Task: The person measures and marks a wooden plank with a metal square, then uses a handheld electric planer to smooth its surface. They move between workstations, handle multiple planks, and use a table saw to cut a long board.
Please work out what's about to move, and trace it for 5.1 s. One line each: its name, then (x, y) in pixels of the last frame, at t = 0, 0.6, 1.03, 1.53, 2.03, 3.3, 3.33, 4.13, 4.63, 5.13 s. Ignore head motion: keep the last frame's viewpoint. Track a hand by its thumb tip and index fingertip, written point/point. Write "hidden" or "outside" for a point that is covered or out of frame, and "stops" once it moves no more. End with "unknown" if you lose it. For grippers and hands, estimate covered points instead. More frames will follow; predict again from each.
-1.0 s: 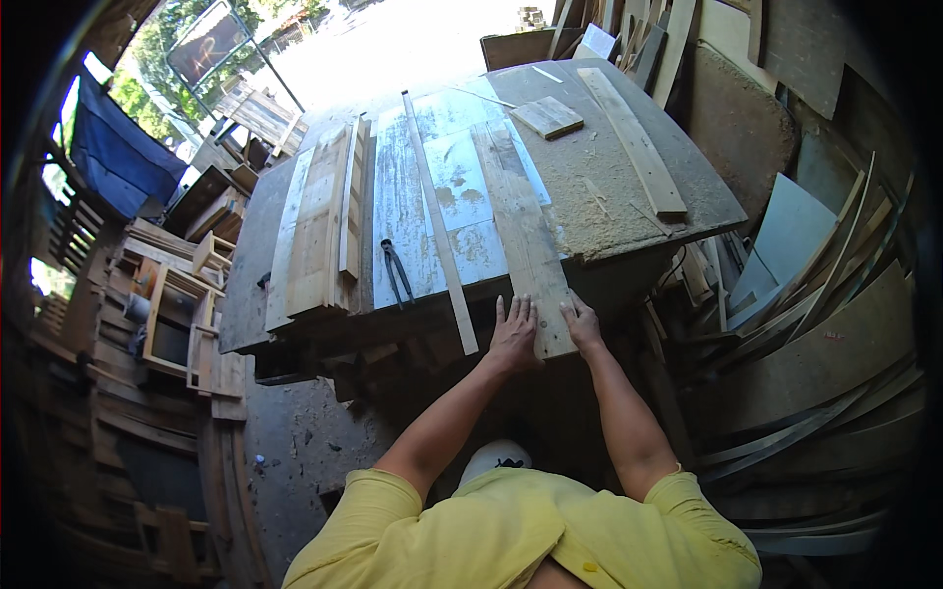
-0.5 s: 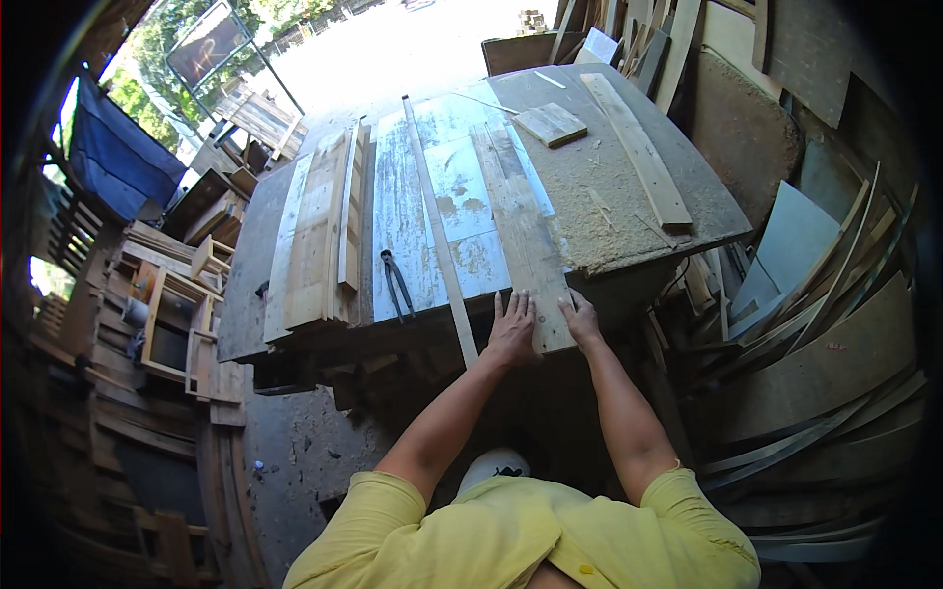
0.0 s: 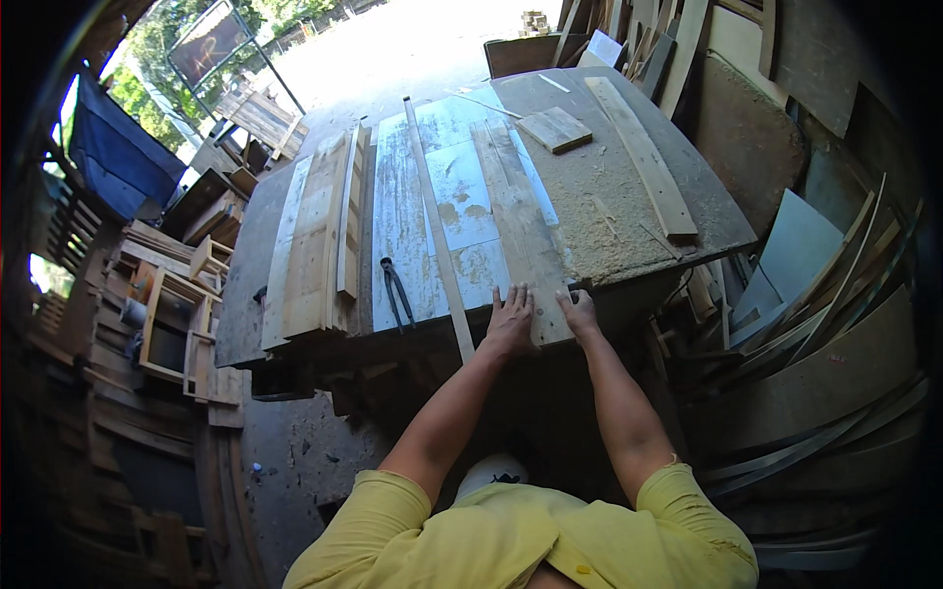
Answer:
wide wooden plank: (520, 224) (518, 216) (515, 216) (512, 207) (511, 197) (503, 174) (504, 174) (497, 158) (492, 147) (491, 140)
right hand: (555, 293)/(566, 297) (566, 331)/(565, 300) (573, 332)/(569, 305) (570, 322)/(566, 295) (567, 307)/(561, 280) (552, 264)/(549, 239) (552, 263)/(548, 237) (546, 236)/(539, 213) (539, 219)/(534, 198) unknown

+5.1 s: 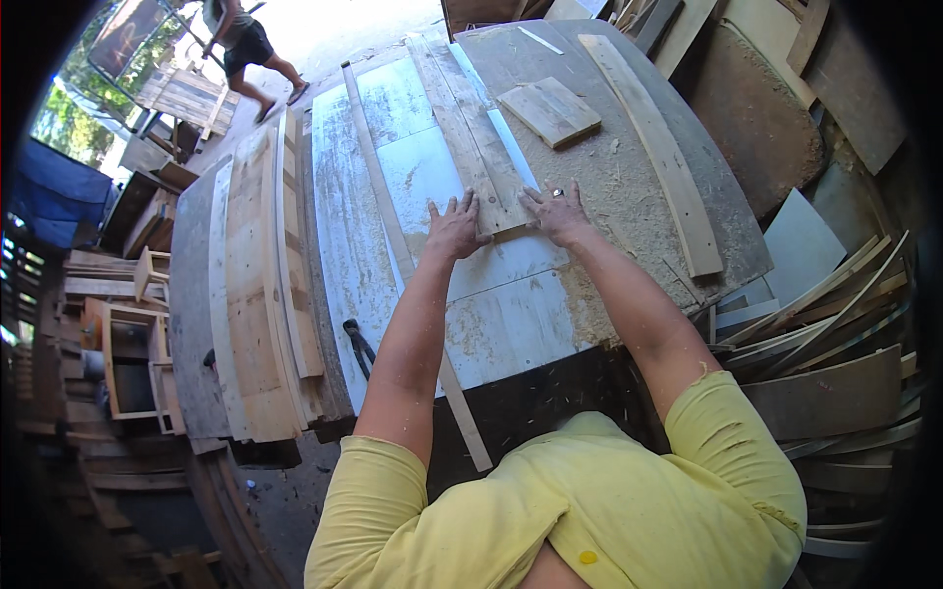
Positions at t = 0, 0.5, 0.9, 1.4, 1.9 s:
wide wooden plank: (470, 133) (463, 117) (419, 99) (417, 114) (439, 262)
narrow sawn wooden strip: hidden hidden (482, 86) (476, 84) (461, 255)
left hand: (488, 241)/(474, 195) (480, 219)/(466, 177) (436, 189)/(415, 169) (430, 198)/(420, 190) (501, 377)/(506, 371)

